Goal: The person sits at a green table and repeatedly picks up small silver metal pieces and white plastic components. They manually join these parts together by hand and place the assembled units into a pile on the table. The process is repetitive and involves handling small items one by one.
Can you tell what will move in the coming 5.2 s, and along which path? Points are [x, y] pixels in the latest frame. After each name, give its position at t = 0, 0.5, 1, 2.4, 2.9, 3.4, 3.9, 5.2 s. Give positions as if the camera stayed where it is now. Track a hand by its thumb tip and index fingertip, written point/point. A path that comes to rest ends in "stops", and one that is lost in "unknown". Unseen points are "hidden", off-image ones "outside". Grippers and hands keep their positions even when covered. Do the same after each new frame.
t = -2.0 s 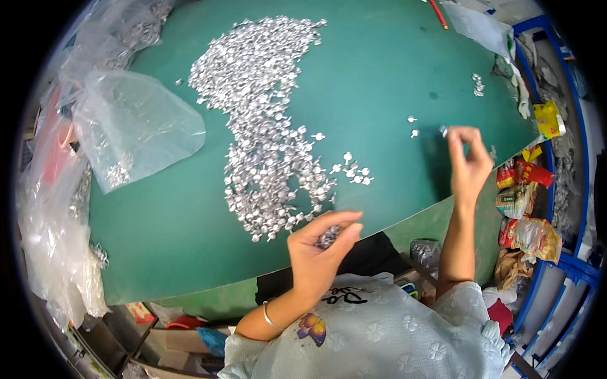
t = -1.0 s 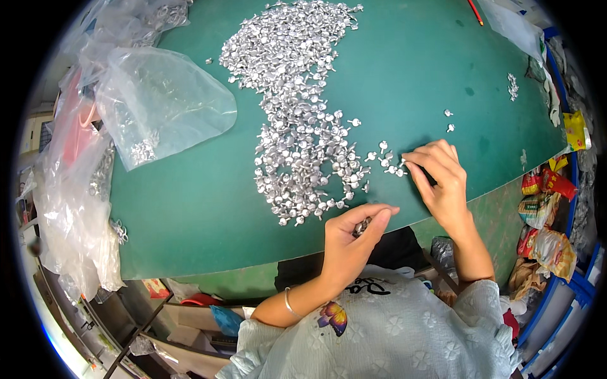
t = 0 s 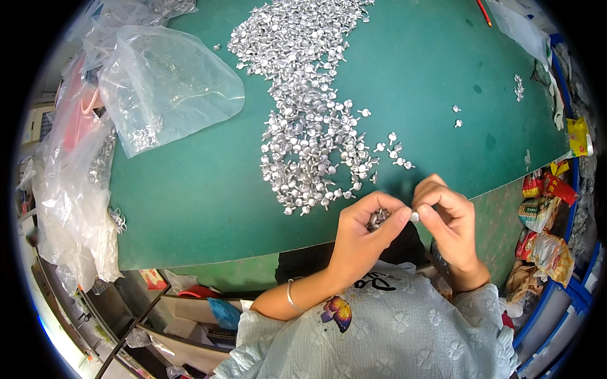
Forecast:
handful of silver pieces: [377, 219] [376, 222] [373, 214] hidden [373, 222] [375, 230] [362, 216] [356, 211]
small silver piece: [408, 166] [407, 170] [409, 209] hidden hidden hidden hidden hidden
small silver piece: [400, 162] [400, 162] [400, 162] [401, 172] [414, 211] [422, 224] [509, 109] hidden
left hand: [403, 212]/[403, 213] [381, 194]/[396, 204] [401, 211]/[407, 200] [381, 194]/[395, 195] [407, 217]/[411, 205] [411, 227]/[417, 216] [387, 205]/[395, 200] [377, 200]/[385, 199]
right hand: [415, 211]/[419, 210] [412, 176]/[415, 168] [414, 213]/[415, 206] [409, 175]/[412, 168] [414, 217]/[425, 206] [418, 230]/[430, 218] [509, 112]/[513, 113] [416, 159]/[419, 150]

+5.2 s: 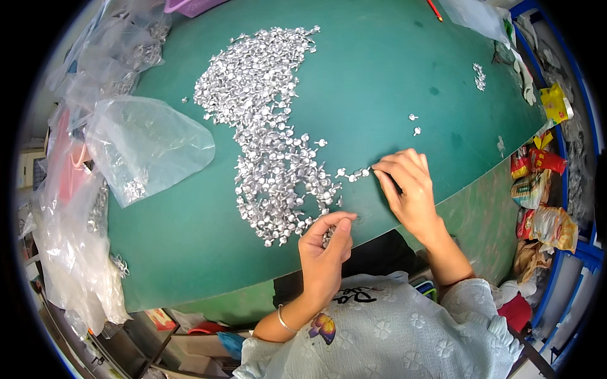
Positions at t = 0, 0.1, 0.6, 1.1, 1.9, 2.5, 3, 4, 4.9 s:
handful of silver pieces: [328, 235] [331, 236] [336, 232] [346, 216] [353, 211] [355, 212] [369, 222] [343, 226] [337, 257]
small silver piece: [413, 117] [413, 117] [413, 117] [413, 117] [413, 117] [420, 121] [430, 154] [421, 135] [421, 136]
left hand: [346, 221]/[354, 219] [348, 221]/[356, 219] [353, 216]/[360, 215] [362, 204]/[367, 202] [375, 202]/[375, 200] [375, 203]/[378, 201] [392, 214]/[396, 207] [361, 216]/[363, 210] [359, 244]/[363, 236]
right hand: [380, 175]/[380, 166] [378, 177]/[378, 167] [376, 184]/[378, 173] [394, 176]/[396, 166] [418, 140]/[422, 131] [424, 126]/[427, 120] [433, 153]/[435, 150] [421, 146]/[427, 132] [374, 184]/[375, 175]

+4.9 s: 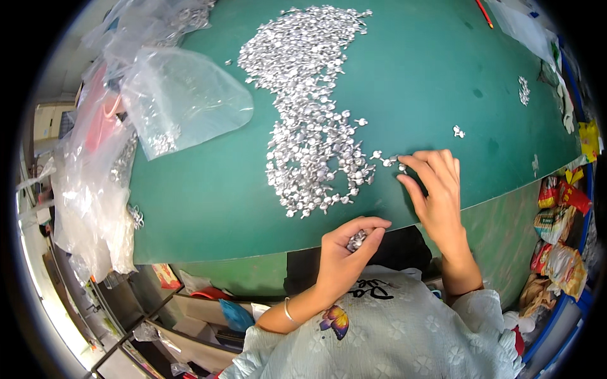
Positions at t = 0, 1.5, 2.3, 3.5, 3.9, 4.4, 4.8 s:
handful of silver pieces: [357, 241] [330, 257] [331, 249] hidden hidden [319, 250] [303, 233]
small silver piece: [402, 168] [372, 238] [354, 238] hidden hidden hidden hidden
left hand: [381, 231]/[387, 224] [364, 245]/[362, 230] [342, 224]/[349, 238] [342, 225]/[362, 231] [335, 223]/[357, 234] [322, 220]/[340, 214] [287, 210]/[310, 189]
right hand: [407, 174]/[410, 164] [371, 245]/[376, 234] [375, 176]/[370, 168] [362, 179]/[359, 171] [344, 195]/[332, 178] [353, 160]/[351, 146] [354, 160]/[347, 146]

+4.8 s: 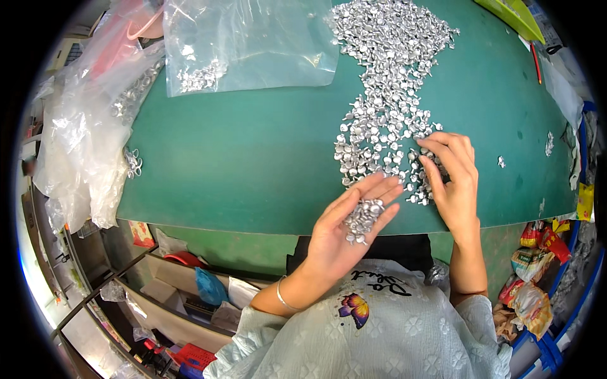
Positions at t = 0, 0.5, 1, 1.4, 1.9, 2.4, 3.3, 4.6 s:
clear plastic bag: [249, 46] [249, 46] [249, 46] [249, 46] [249, 46] [249, 46] [227, 33] [261, 50]
handful of silver pieces: [363, 220] [349, 226] [353, 226] [354, 204] [369, 221] [351, 199] hidden [228, 67]
small silver piece: hidden hidden hidden [408, 175] [421, 211] hidden hidden hidden
left hand: [353, 191]/[380, 175] [355, 192]/[376, 187] [358, 195]/[380, 191] [382, 199]/[386, 181] [408, 218]/[412, 206] [380, 190]/[384, 179] [318, 48]/[315, 36] [377, 179]/[385, 148]
right hand: [425, 159]/[425, 145] [410, 145]/[398, 132] [407, 145]/[405, 138] [410, 181]/[410, 169] [420, 218]/[425, 204] [447, 43]/[443, 34] [324, 14]/[337, 26] [430, 177]/[436, 163]

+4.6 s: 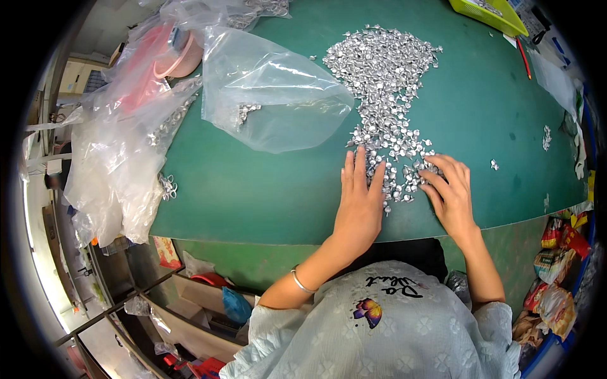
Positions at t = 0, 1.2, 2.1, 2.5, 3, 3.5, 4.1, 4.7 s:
small silver piece: hidden [419, 218] [417, 231] [401, 222] [399, 223] [395, 213] hidden hidden
small silver piece: hidden hidden hidden hidden [441, 174] [427, 212] [421, 222] [422, 225]
left hand: [379, 194]/[382, 166] [410, 224]/[413, 209] [410, 236]/[413, 223] [398, 220]/[405, 216] [391, 212]/[407, 221] [410, 224]/[412, 205] [415, 229]/[417, 216] [415, 233]/[419, 217]
right hand: [426, 187]/[428, 174] [424, 220]/[422, 213] [422, 232]/[424, 226] [441, 179]/[444, 170] [447, 176]/[448, 172] [435, 209]/[428, 205] [429, 217]/[426, 223] [431, 219]/[427, 225]

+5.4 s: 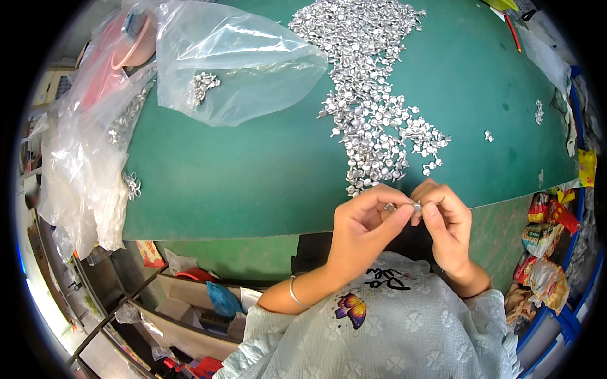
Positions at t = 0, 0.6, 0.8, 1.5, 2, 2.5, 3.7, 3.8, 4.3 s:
small silver piece: hidden hidden [421, 144] [412, 199] [415, 203] [409, 204] hidden hidden hidden
small silver piece: hidden hidden hidden hidden hidden hidden [424, 198] [426, 204] [430, 209]
left hand: [403, 211]/[408, 204] [383, 191]/[399, 190] [387, 193]/[402, 184] [400, 206]/[403, 192] [404, 213]/[406, 202] [399, 198]/[406, 198] [415, 208]/[419, 193] [413, 213]/[418, 198] [418, 218]/[424, 202]
right hand: [425, 206]/[418, 213] [429, 145]/[435, 140] [426, 148]/[430, 143] [419, 203]/[416, 192] [418, 209]/[422, 198] [416, 204]/[424, 199] [427, 198]/[432, 191] [430, 205]/[433, 197] [434, 212]/[439, 204]

